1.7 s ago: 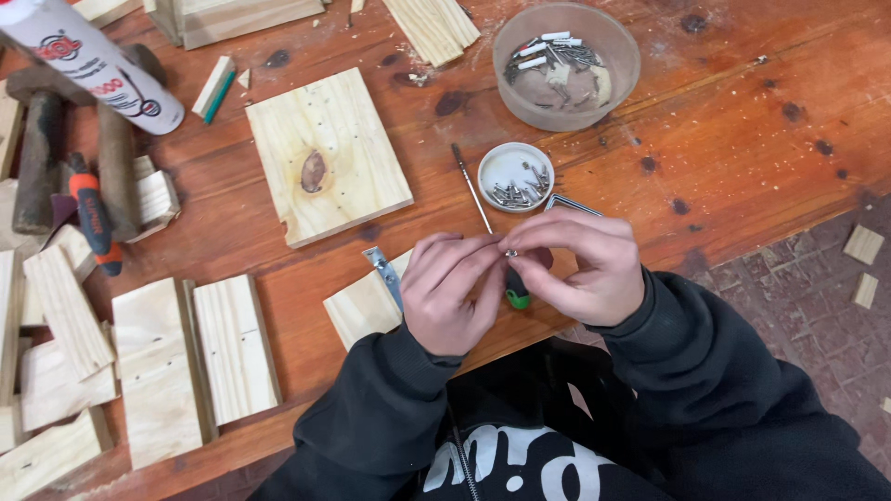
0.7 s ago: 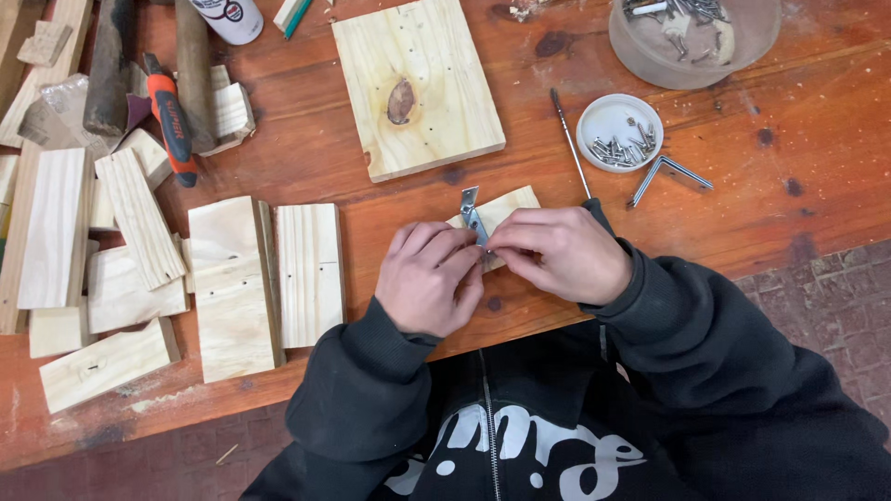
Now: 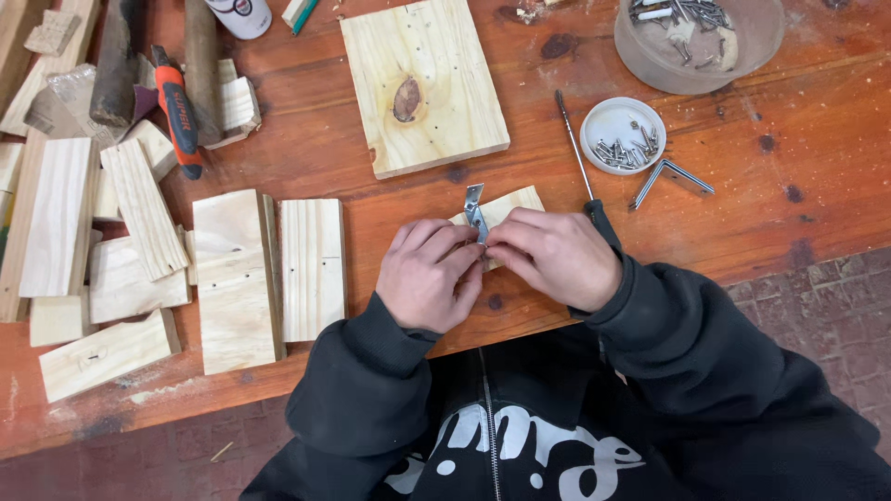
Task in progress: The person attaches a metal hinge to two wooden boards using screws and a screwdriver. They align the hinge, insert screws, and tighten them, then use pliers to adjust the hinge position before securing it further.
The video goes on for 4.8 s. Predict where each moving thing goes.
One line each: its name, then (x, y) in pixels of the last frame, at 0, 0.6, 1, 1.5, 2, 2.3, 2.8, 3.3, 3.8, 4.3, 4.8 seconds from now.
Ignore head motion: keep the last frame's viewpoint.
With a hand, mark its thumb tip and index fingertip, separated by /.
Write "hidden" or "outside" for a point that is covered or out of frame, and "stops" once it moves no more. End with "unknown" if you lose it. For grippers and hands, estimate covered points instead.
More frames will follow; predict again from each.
small wooden board: (501, 216) (498, 203) (486, 190) (499, 201) (492, 207) (480, 203) (478, 238) (456, 204) (440, 158) (436, 160) (412, 161)
metal angle bracket: (476, 214) (473, 200) (467, 184) (474, 194) (471, 192) (471, 188) (487, 221) (485, 169) (480, 162) (463, 201) (441, 204)
small screw: (483, 249) (484, 239) (484, 230) (484, 220) (483, 219) (482, 212) (488, 252) hidden hidden hidden hidden
green and black screwdriver: (589, 195) (589, 195) (589, 195) (589, 195) (597, 189) (582, 171) (555, 161) (536, 178) (519, 206) (583, 211) (549, 241)
left hand: (479, 264)/(480, 253) (483, 252)/(477, 234) (475, 238)/(473, 218) (480, 239)/(457, 209) (478, 247)/(428, 181) (475, 232)/(426, 170) (470, 282)/(451, 180) (449, 203)/(387, 148) (483, 220)/(412, 135) (431, 216)/(409, 160) (399, 216)/(395, 175)
right hand: (495, 247)/(491, 248) (495, 235)/(492, 237) (490, 221)/(487, 220) (549, 221)/(552, 200) (588, 218)/(594, 187) (596, 199)/(566, 169) (517, 200)/(544, 177) (506, 212)/(518, 202) (485, 230)/(499, 226) (571, 234)/(565, 209) (557, 261)/(548, 234)

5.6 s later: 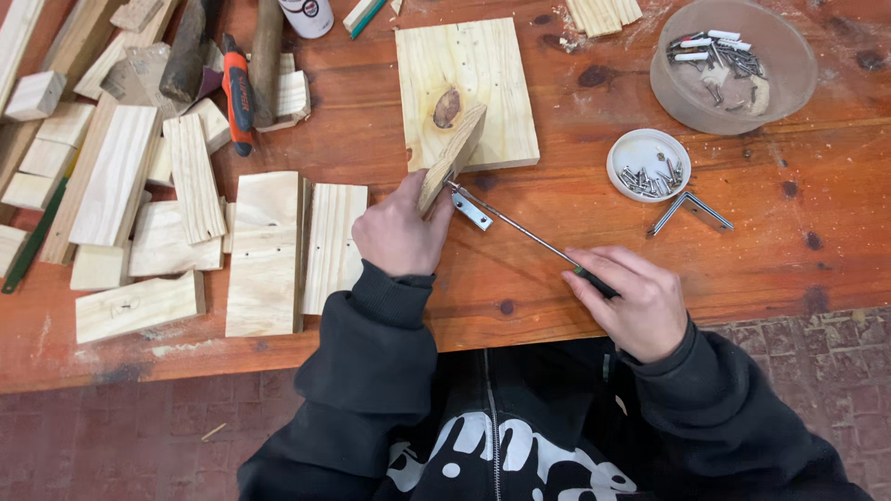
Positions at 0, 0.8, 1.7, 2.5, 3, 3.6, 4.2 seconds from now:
small wooden board: (452, 157) (451, 152) (456, 109) (450, 105) (450, 116) (454, 118) (458, 128)
metal angle bracket: (469, 207) (462, 205) (464, 173) (464, 163) (465, 172) (468, 173) (466, 182)
green and black screwdriver: (564, 256) (558, 257) (572, 234) (554, 227) (546, 231) (541, 230) (546, 240)
left hand: (444, 196)/(426, 182) (435, 192)/(422, 173) (434, 152)/(421, 127) (433, 147)/(421, 126) (437, 155)/(423, 134) (438, 157)/(427, 137) (440, 162)/(431, 140)
right hand: (571, 273)/(567, 260) (572, 261)/(571, 256) (571, 260)/(582, 223) (556, 243)/(567, 226) (554, 254)/(551, 236) (552, 253)/(548, 235) (564, 269)/(551, 245)

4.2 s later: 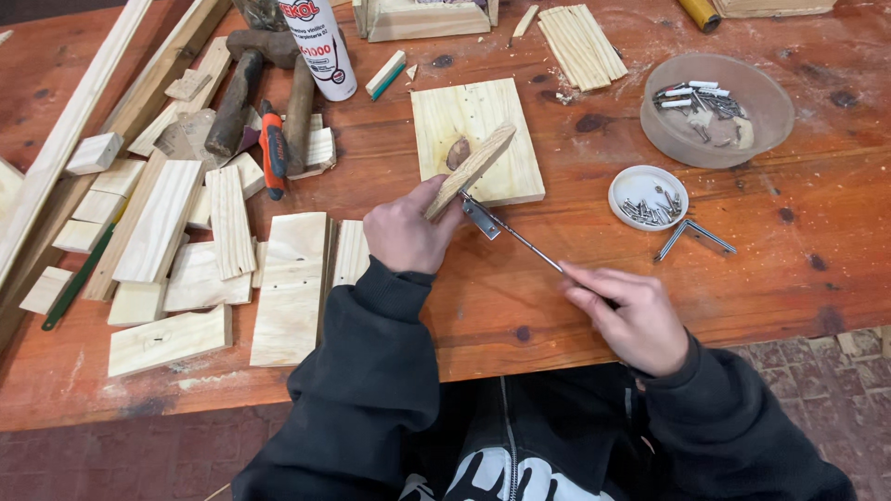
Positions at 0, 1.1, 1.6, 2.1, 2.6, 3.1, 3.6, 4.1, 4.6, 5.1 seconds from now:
small wooden board: (471, 170) (474, 170) (474, 172) (474, 175) (469, 171) (477, 175) (523, 232) (509, 248) (597, 198) (594, 211)
metal angle bracket: (479, 217) (485, 216) (487, 222) (482, 223) (483, 221) (487, 227) (513, 276) (524, 287) (583, 245) (579, 254)
green and black screwdriver: (557, 267) (552, 278) (553, 268) (555, 277) (619, 232) (605, 232) (588, 205) stops
large wooden board with a knot: (476, 142) (476, 142) (476, 142) (476, 142) (476, 142) (476, 142) (476, 142) (476, 142) (477, 145) (485, 173)
left hand: (455, 200)/(446, 181) (458, 203)/(450, 183) (457, 207)/(445, 187) (457, 208)/(446, 188) (458, 202)/(446, 179) (460, 206)/(451, 183) (498, 246)/(504, 219) (512, 264)/(513, 224) (533, 231)/(498, 180) (551, 280)/(502, 210)
right hand: (577, 295)/(562, 273) (576, 293)/(544, 274) (567, 288)/(550, 266) (569, 284)/(547, 273) (623, 261)/(621, 238) (611, 256)/(617, 226) (561, 262)/(561, 231) (543, 255)/(539, 235) (626, 219)/(627, 190) (623, 226)/(627, 197)

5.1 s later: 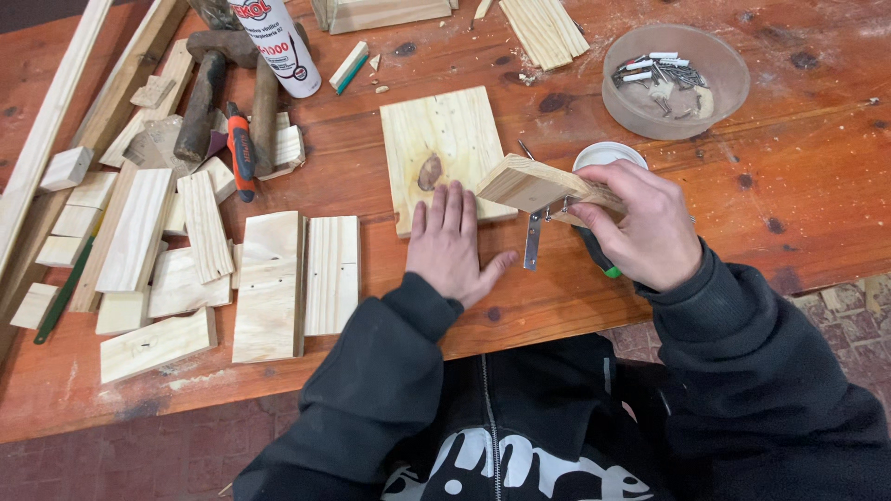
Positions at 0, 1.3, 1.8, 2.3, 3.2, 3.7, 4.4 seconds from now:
small wooden board: (546, 189) (424, 144) stops
metal angle bracket: (535, 232) (454, 170) stops
large wooden board with a knot: (447, 159) (466, 234) (463, 224) stops
left hand: (516, 259)/(466, 194) (493, 254)/(457, 205) stops
right hand: (574, 202)/(575, 174) (457, 143)/(450, 121) (455, 139)/(440, 112) stops

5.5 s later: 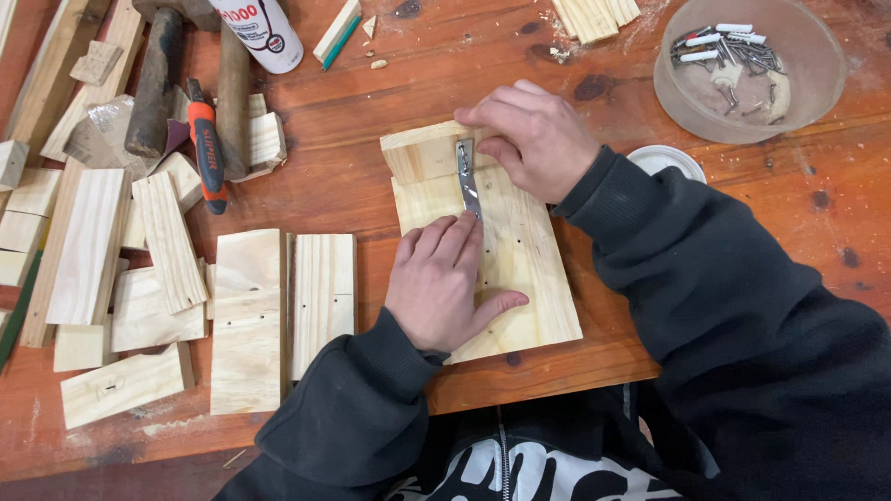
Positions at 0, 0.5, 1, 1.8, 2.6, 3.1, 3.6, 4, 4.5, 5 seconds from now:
small wooden board: (430, 150) (430, 150) (430, 150) (436, 146) (454, 198) (458, 200) (457, 207) (456, 203) (455, 197) (441, 189)
metal angle bracket: (468, 180) (468, 180) (469, 179) (468, 182) (469, 203) (471, 208) (465, 207) (459, 206) (453, 204) (454, 216)
orange-handled pliers: (206, 146) (206, 146) (206, 146) (206, 146) (206, 146) (206, 146) (206, 146) (195, 145) (203, 71) (542, 221)
left hand: (526, 298)/(478, 224) (536, 311)/(478, 228) (535, 308)/(479, 226) (468, 241)/(450, 211) (475, 233)/(467, 227) (474, 242)/(462, 233) (440, 259)/(387, 188) (446, 250)/(402, 217) (459, 258)/(404, 194) (451, 254)/(401, 178)
right hand: (483, 140)/(461, 115) (483, 138)/(461, 118) (481, 136)/(461, 117) (488, 137)/(468, 111) (473, 184)/(465, 162) (478, 189)/(471, 166) (314, 182)/(318, 156) (173, 168)/(202, 135) (226, 73)/(224, 69) (587, 236)/(522, 224)

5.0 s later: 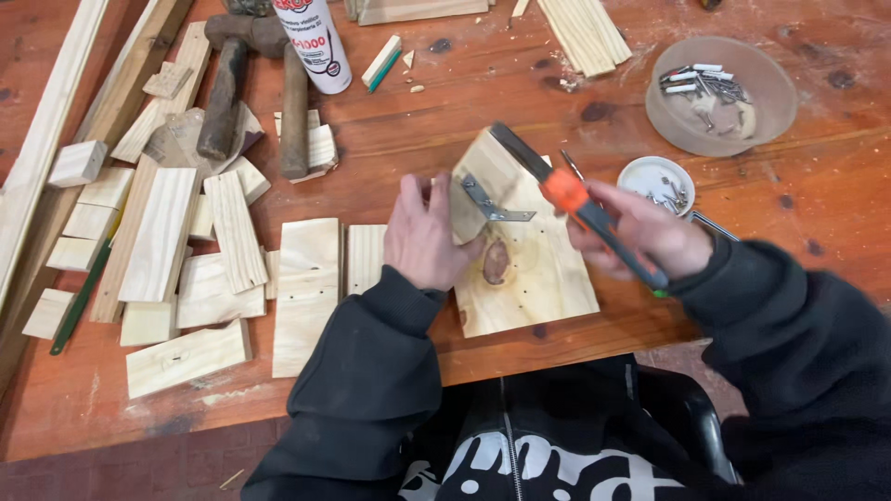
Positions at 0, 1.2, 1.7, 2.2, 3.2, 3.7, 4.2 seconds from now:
small wooden board: (480, 184) (522, 150) (496, 152) (492, 150) (477, 152) (493, 153) (485, 162)
metal angle bracket: (490, 206) (544, 195) (516, 194) (520, 189) (514, 192) (522, 186) (518, 197)
orange-handled pliers: (574, 199) (636, 266) (610, 253) (609, 246) (598, 242) (607, 239) (601, 246)
left hand: (486, 239)/(448, 173) (516, 196)/(492, 177) (493, 197)/(470, 180) (498, 191)/(474, 162) (485, 195)/(459, 183) (501, 195)/(485, 160) (492, 164)/(499, 184)
right hand: (617, 200)/(555, 205) (661, 300)/(605, 281) (631, 281)/(639, 284) (617, 276)/(627, 259) (615, 265)/(622, 250) (617, 264)/(629, 258) (617, 270)/(625, 261)

